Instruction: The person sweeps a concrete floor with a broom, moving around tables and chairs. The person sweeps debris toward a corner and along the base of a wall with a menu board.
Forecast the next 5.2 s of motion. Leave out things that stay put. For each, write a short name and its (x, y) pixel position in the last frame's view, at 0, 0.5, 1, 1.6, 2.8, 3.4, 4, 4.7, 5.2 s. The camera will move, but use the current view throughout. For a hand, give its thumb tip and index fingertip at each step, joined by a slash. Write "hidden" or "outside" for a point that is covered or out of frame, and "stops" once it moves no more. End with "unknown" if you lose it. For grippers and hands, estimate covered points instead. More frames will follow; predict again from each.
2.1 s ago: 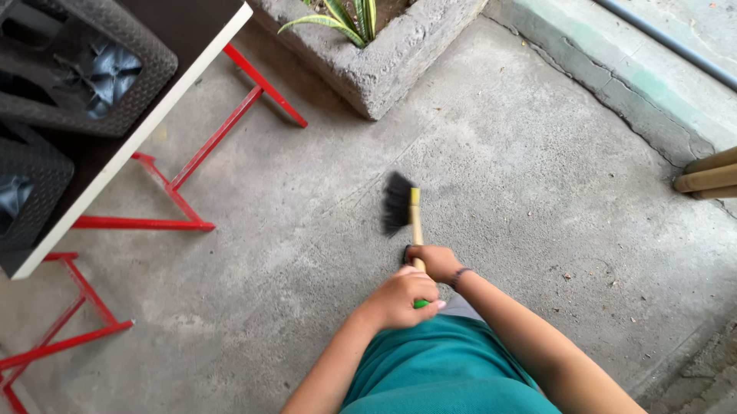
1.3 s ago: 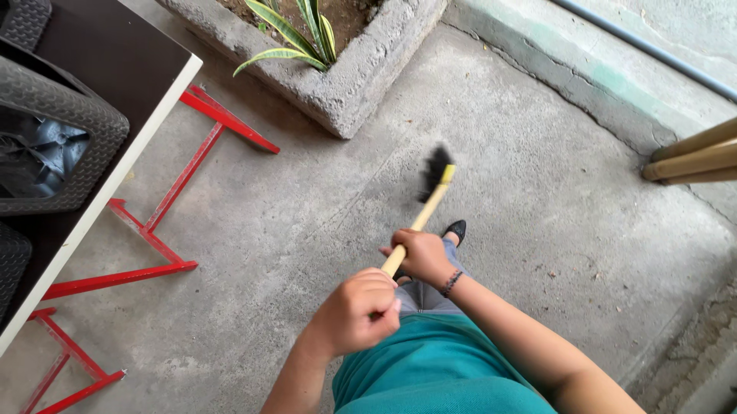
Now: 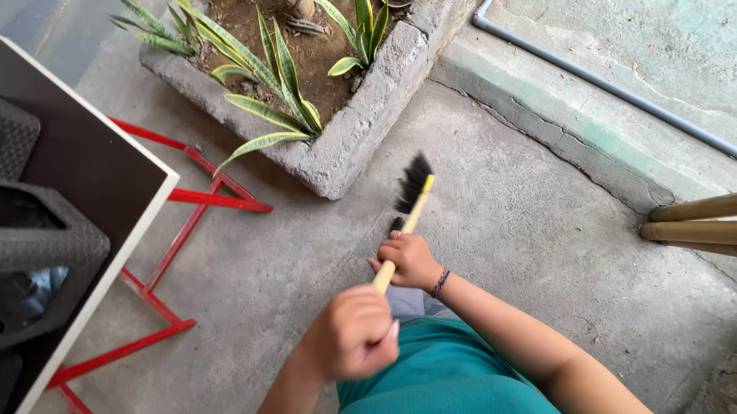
wooden-handled broom with black bristles: (412, 219) (433, 189) (436, 165) (435, 175) (550, 134) (593, 103) (681, 166) (680, 40) (712, 149)
left hand: (390, 328)/(364, 338) (413, 234)/(398, 234) (321, 165)/(304, 172) (402, 218)/(386, 215) (518, 157)/(499, 150) (570, 123)/(549, 106) (624, 114)/(607, 96) (668, 52)/(663, 30) (679, 46)/(671, 21)
right hand: (373, 265)/(391, 264) (405, 221)/(412, 222) (367, 186)/(380, 194) (403, 206)/(412, 210) (492, 161)/(496, 167) (509, 134)/(515, 144) (580, 154)/(580, 163) (592, 73)/(591, 81) (616, 125)/(617, 129)

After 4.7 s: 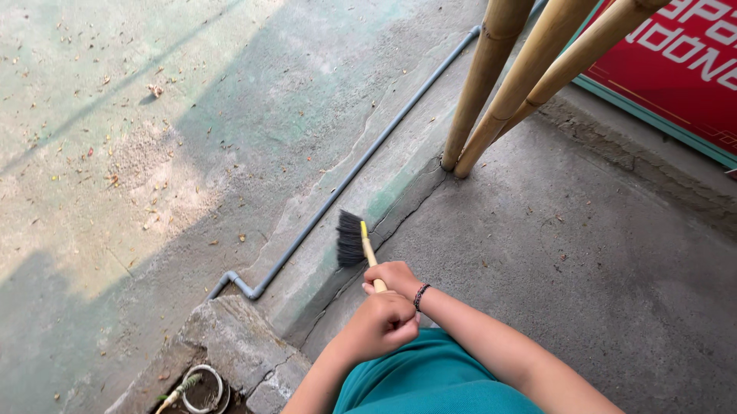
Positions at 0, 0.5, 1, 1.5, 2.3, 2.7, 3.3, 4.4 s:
wooden-handled broom with black bristles: (370, 253) (471, 244) (429, 263) (490, 280) outside outside outside outside
left hand: (417, 325)/(396, 328) (406, 305)/(381, 307) (430, 325)/(413, 321) (462, 341)/(432, 332) outside outside outside outside
right hand: (366, 287)/(372, 286) (416, 272)/(420, 272) (413, 281)/(418, 289) (449, 284)/(457, 295) outside (451, 388)/(451, 397) outside (531, 374)/(524, 387)

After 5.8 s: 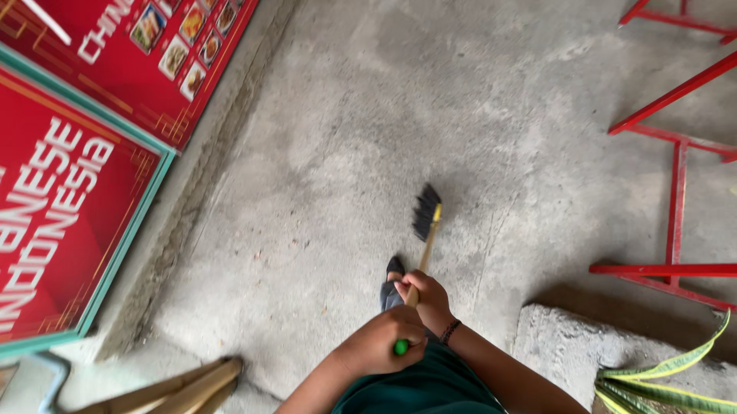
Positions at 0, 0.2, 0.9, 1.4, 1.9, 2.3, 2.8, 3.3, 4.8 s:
wooden-handled broom with black bristles: (426, 253) (441, 227) (342, 197) (385, 160) (254, 179) (300, 133) (274, 142) (245, 84) (250, 103)
left hand: (426, 350)/(408, 350) (427, 314)/(414, 313) (437, 243)/(428, 241) (374, 215)/(366, 218) (343, 205)/(339, 206) (311, 185)/(302, 188) (285, 156)/(283, 161) (290, 86)/(285, 91) (288, 111)/(282, 116)
right hand: (396, 284)/(405, 288) (405, 266)/(414, 269) (357, 229)/(361, 222) (371, 208)/(378, 208) (281, 210)/(284, 203) (307, 179)/(314, 182) (288, 181)/(296, 183) (270, 125)/(276, 123) (275, 142)/(281, 138)

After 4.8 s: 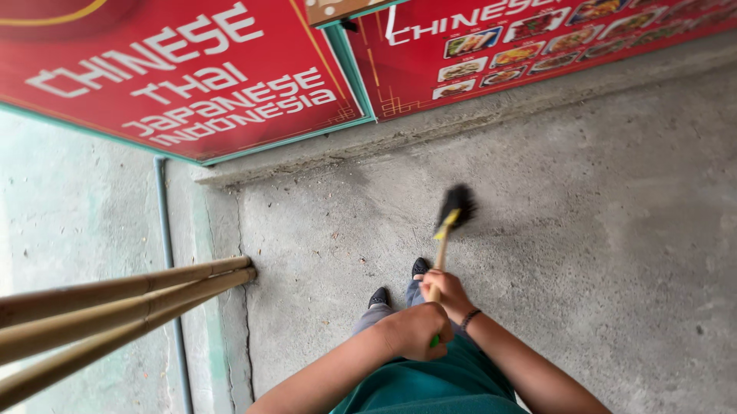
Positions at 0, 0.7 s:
wooden-handled broom with black bristles: (441, 253) (347, 292)
left hand: (442, 351)/(433, 345) (398, 411)/outside
right hand: (419, 285)/(427, 290) (355, 335)/(368, 327)

